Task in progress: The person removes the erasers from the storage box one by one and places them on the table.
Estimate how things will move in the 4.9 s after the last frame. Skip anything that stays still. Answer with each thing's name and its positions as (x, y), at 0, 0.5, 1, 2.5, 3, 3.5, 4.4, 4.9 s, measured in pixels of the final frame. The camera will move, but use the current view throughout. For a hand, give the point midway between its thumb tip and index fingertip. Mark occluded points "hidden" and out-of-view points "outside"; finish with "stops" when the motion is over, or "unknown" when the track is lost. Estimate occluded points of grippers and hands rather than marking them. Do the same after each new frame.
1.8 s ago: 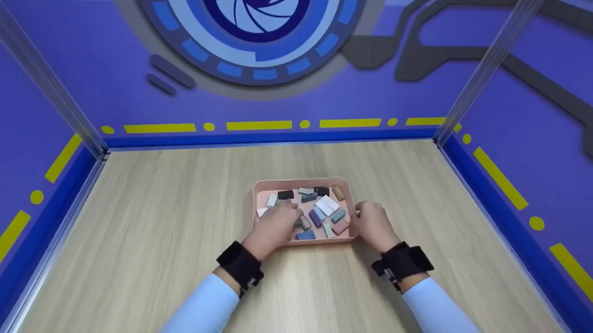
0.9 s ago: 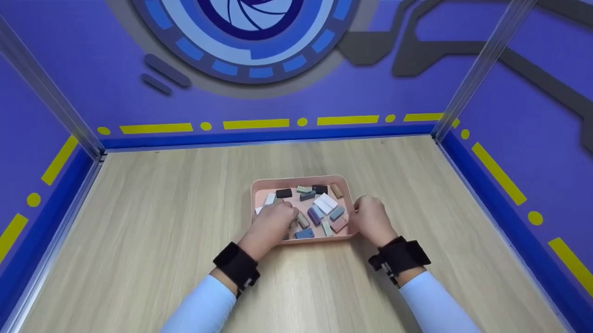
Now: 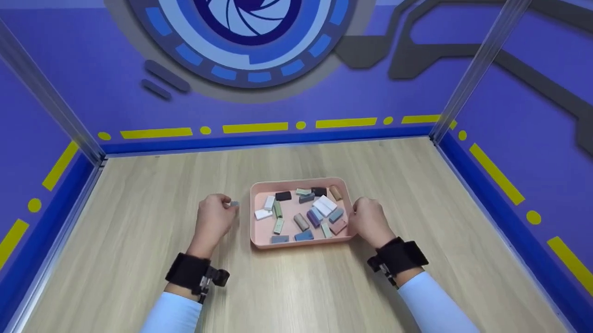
gray-teal eraser: (233, 204) (234, 219) stops
beige eraser: (300, 222) (300, 222) (300, 222) (300, 222) (300, 222) (299, 221) (222, 196) (214, 212)
left hand: (238, 206) (237, 212) (235, 214) (306, 220) (306, 229) (302, 225) (228, 199) (219, 216)

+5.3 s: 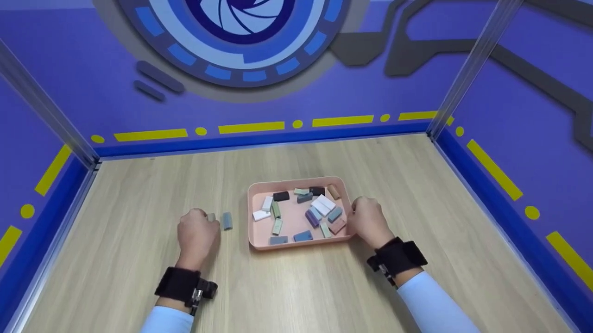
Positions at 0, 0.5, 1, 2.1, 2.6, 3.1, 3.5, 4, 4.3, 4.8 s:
purple eraser: (311, 218) (311, 218) (311, 218) hidden (311, 223) (302, 212) (269, 194) (205, 199) (196, 210) (197, 218)
left hand: (214, 226) (217, 223) (247, 200) (319, 224) (316, 226) (307, 217) (273, 199) (212, 203) (201, 214) (200, 221)

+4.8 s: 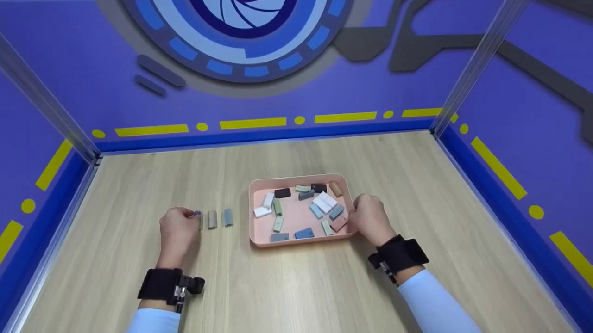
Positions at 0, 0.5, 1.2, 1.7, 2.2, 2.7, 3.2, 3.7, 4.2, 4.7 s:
wide blue eraser: (303, 233) (303, 233) (303, 233) (303, 233) (303, 233) (307, 233) (307, 232) (297, 217) (267, 193) (221, 186)
left hand: (201, 218) (196, 217) (261, 195) (306, 208) (317, 224) (311, 229) (307, 232) (301, 221) (277, 193) (229, 185)

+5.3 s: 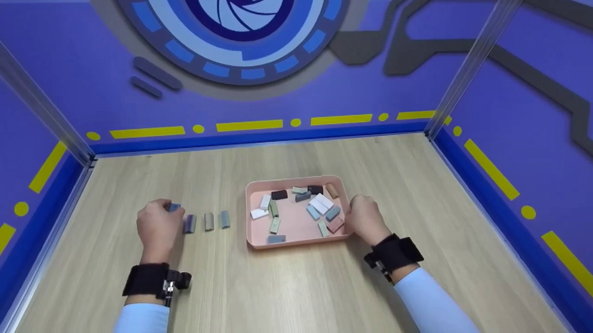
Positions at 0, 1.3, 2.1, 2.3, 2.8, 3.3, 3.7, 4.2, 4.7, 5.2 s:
wide blue eraser: (173, 207) (174, 216) (175, 224) stops
light blue eraser: (313, 213) (313, 213) (313, 213) (313, 213) (313, 213) (313, 213) (314, 213) (307, 225) (296, 220) (259, 185)
left hand: (181, 208) (179, 214) (256, 190) (281, 194) (318, 214) (324, 221) (318, 223) (309, 225) (299, 224) (264, 191)

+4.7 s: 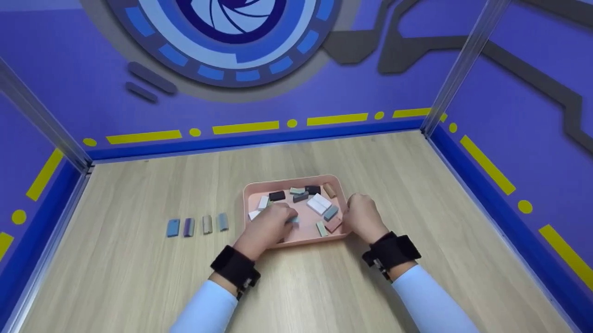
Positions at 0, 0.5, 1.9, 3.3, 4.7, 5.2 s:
light blue eraser: (294, 220) (256, 187) (158, 225) (157, 230) stops
pale green eraser: (273, 226) (273, 226) (273, 226) (273, 226) hidden (229, 212)
left hand: (297, 225) (261, 193) (162, 230) (266, 209) (274, 225) (237, 213)
right hand: (353, 216) (353, 218) (353, 217) (345, 205) (352, 213) (350, 213)

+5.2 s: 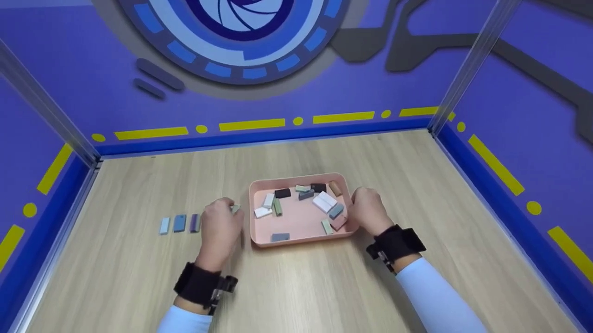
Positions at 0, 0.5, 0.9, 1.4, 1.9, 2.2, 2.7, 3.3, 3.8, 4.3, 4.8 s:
pale green eraser: (235, 209) hidden hidden hidden hidden (229, 239) stops
slate gray-blue eraser: (280, 237) (280, 237) (280, 237) (280, 237) (280, 237) (280, 237) (284, 234) (284, 232) (257, 215) (217, 218) (216, 233)
left hand: (243, 210) (233, 234) (231, 233) (262, 220) (284, 231) (287, 231) (286, 233) (284, 236) (264, 218) (221, 221) (215, 240)

